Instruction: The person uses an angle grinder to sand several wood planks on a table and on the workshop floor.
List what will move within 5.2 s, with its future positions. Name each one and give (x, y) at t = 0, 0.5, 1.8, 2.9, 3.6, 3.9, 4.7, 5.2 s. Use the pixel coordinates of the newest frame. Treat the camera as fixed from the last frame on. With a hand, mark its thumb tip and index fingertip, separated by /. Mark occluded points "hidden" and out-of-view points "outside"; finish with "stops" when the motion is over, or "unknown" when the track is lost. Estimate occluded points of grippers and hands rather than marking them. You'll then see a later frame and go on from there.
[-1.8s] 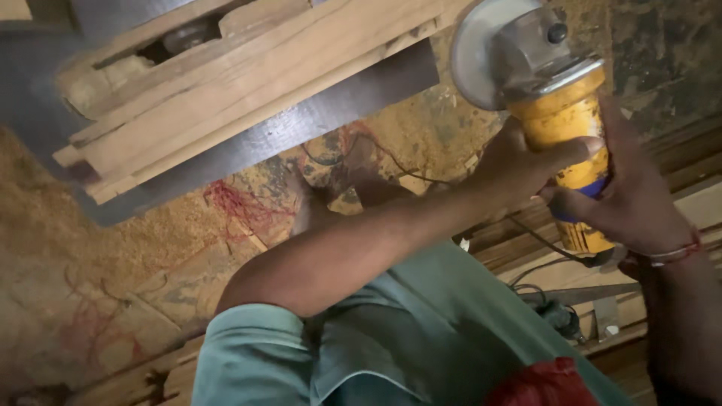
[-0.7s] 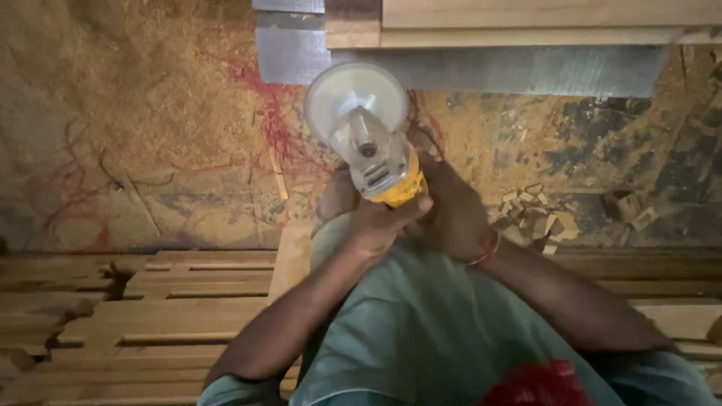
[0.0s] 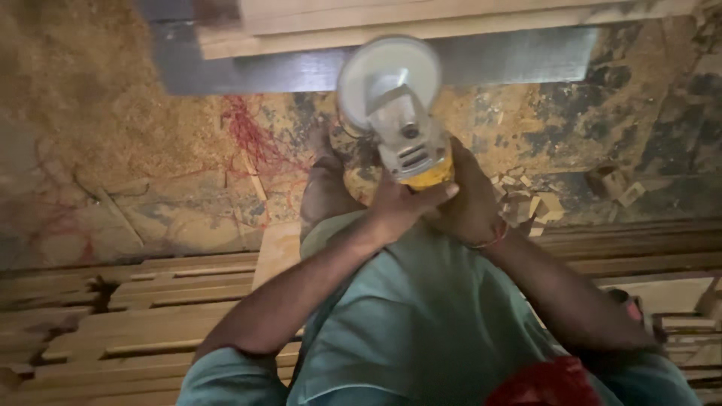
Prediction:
yellow angle grinder: (414, 149) (580, 157) (340, 170) (661, 206) (717, 243) (687, 238) (384, 141) (386, 123)
wooden plank with tenon ends: (440, 17) (440, 17) (440, 17) (440, 17) outside (447, 29) (411, 62) (411, 62)
left hand: (451, 187)/(441, 151) (597, 203)/(573, 155) (387, 205)/(380, 171) (590, 221)/(586, 185) (455, 50)/outside (433, 90)/(430, 51) (394, 168)/(407, 123) (402, 149)/(410, 120)
right hand: (414, 195)/(431, 134) (542, 206)/(584, 162) (373, 220)/(367, 146) (619, 227)/(655, 201) (693, 268)/(670, 236) (641, 270)/(622, 237) (392, 211)/(410, 114) (394, 192)/(415, 97)

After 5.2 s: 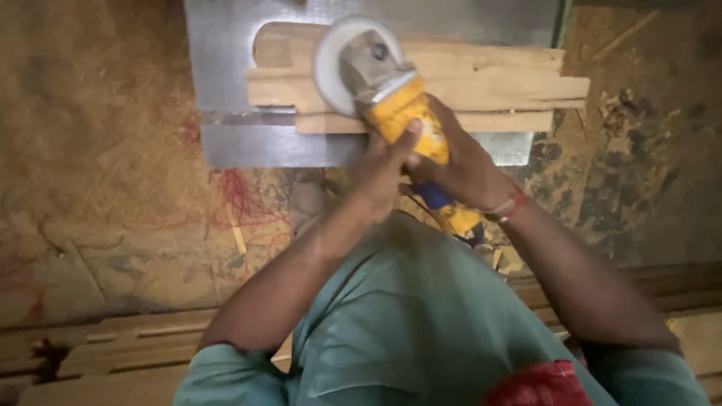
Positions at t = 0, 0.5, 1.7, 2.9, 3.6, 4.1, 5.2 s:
yellow angle grinder: (397, 113) (587, 132) (337, 121) (495, 136) (331, 133) (394, 109) (461, 130)
left hand: (411, 130)/(410, 120) (610, 144)/(592, 133) (355, 137)/(362, 117) (511, 154)/(504, 141) (354, 152)/(359, 132) (411, 134)/(415, 127) (477, 150)/(470, 137)
right hand: (406, 162)/(420, 91) (586, 169)/(600, 131) (358, 172)/(355, 101) (495, 179)/(508, 121) (344, 187)/(337, 114) (413, 168)/(423, 97) (462, 176)/(473, 116)

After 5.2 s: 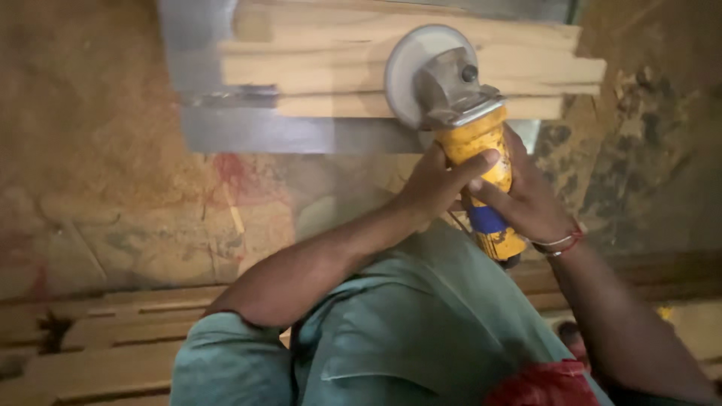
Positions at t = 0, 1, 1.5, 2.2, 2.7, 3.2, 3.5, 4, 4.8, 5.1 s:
yellow angle grinder: (472, 133) (588, 154) (591, 145) (357, 124) (617, 155) (523, 148) (430, 128) (480, 119) (560, 148) (549, 133)
left hand: (489, 156)/(480, 139) (614, 176)/(606, 163) (616, 169)/(605, 160) (381, 140)/(385, 128) (638, 177)/(620, 164) (537, 170)/(515, 169) (433, 146)/(433, 142) (493, 206)/(453, 140) (503, 229)/(515, 154) (483, 203)/(514, 126)
right hand: (472, 183)/(485, 119) (585, 197)/(595, 161) (590, 188)/(594, 154) (371, 182)/(381, 104) (619, 194)/(621, 157) (538, 200)/(551, 143) (457, 190)/(457, 108) (472, 211)/(527, 111) (551, 173)/(539, 151) (545, 151)/(523, 131)

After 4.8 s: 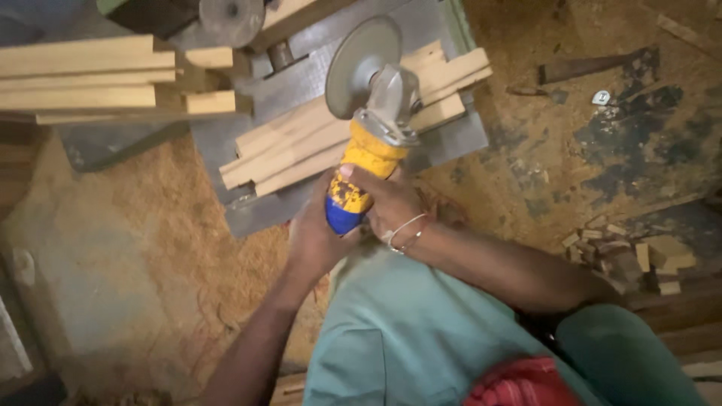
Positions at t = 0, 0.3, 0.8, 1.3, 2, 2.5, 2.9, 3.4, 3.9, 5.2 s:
yellow angle grinder: (372, 141) (373, 132) (408, 121) (377, 135) (406, 104) (393, 121) (360, 137) (309, 168) (276, 185) (418, 141)
left hand: (367, 225)/(334, 163) (338, 208)/(327, 143) (352, 189)/(365, 121) (325, 203)/(334, 140) (349, 174)/(364, 104) (334, 185)/(349, 120) (310, 203)/(320, 143) (267, 230)/(265, 169) (247, 248)/(231, 196) (349, 179)/(371, 131)
right hand: (347, 168)/(355, 152) (345, 152)/(350, 140) (375, 134)/(372, 124) (351, 150)/(352, 138) (381, 116)/(386, 105) (374, 129)/(376, 119) (339, 148)/(336, 139) (284, 186)/(283, 174) (256, 219)/(251, 202) (403, 152)/(389, 144)

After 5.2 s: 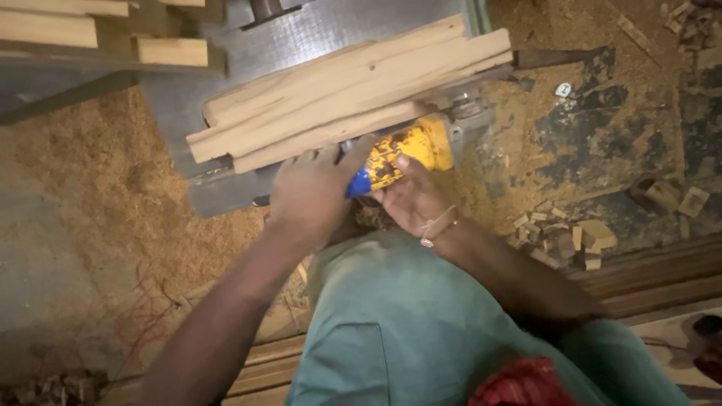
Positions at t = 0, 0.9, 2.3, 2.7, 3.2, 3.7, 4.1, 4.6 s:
yellow angle grinder: (417, 147) (327, 157) (518, 114) (456, 129) (383, 150) (507, 124) (526, 118) (465, 133)
left hand: (341, 183)/(368, 133) (256, 219)/(272, 152) (444, 162)/(468, 103) (382, 161)/(406, 119) (319, 205)/(336, 142) (422, 165)/(452, 118) (451, 158)/(474, 111) (390, 176)/(413, 127)
right hand: (401, 156)/(383, 146) (304, 172)/(292, 161) (502, 127)/(474, 113) (439, 141)/(419, 131) (367, 164)/(353, 152) (486, 142)/(462, 122) (509, 132)/(478, 115) (448, 150)/(426, 137)

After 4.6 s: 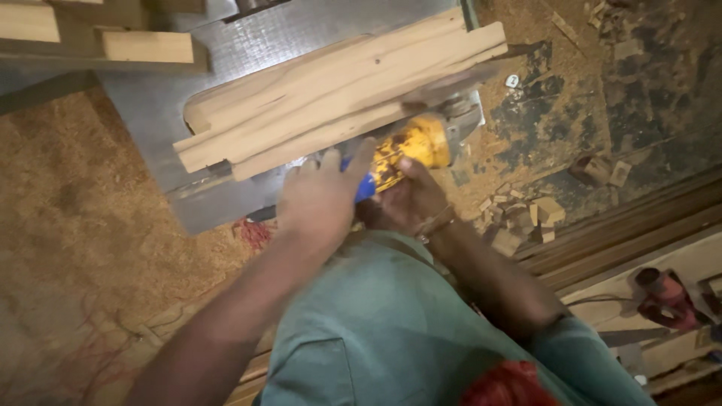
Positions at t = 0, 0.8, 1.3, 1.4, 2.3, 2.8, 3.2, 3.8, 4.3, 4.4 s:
yellow angle grinder: (417, 143) (344, 164) (422, 153) (428, 153) (345, 166) (294, 177) (301, 187) (370, 157) (308, 173) (298, 178)
left hand: (344, 191)/(364, 139) (271, 218)/(286, 158) (344, 198)/(368, 148) (354, 185)/(377, 144) (282, 217)/(293, 163) (220, 235)/(230, 179) (223, 246)/(239, 193) (298, 199)/(319, 156) (239, 235)/(255, 167) (224, 242)/(239, 173)
right hand: (401, 161)/(378, 146) (324, 174)/(307, 167) (408, 174)/(374, 152) (417, 170)/(381, 149) (332, 179)/(315, 166) (278, 196)/(260, 188) (288, 206)/(265, 200) (356, 174)/(333, 159) (292, 187)/(278, 174) (277, 194)/(261, 182)

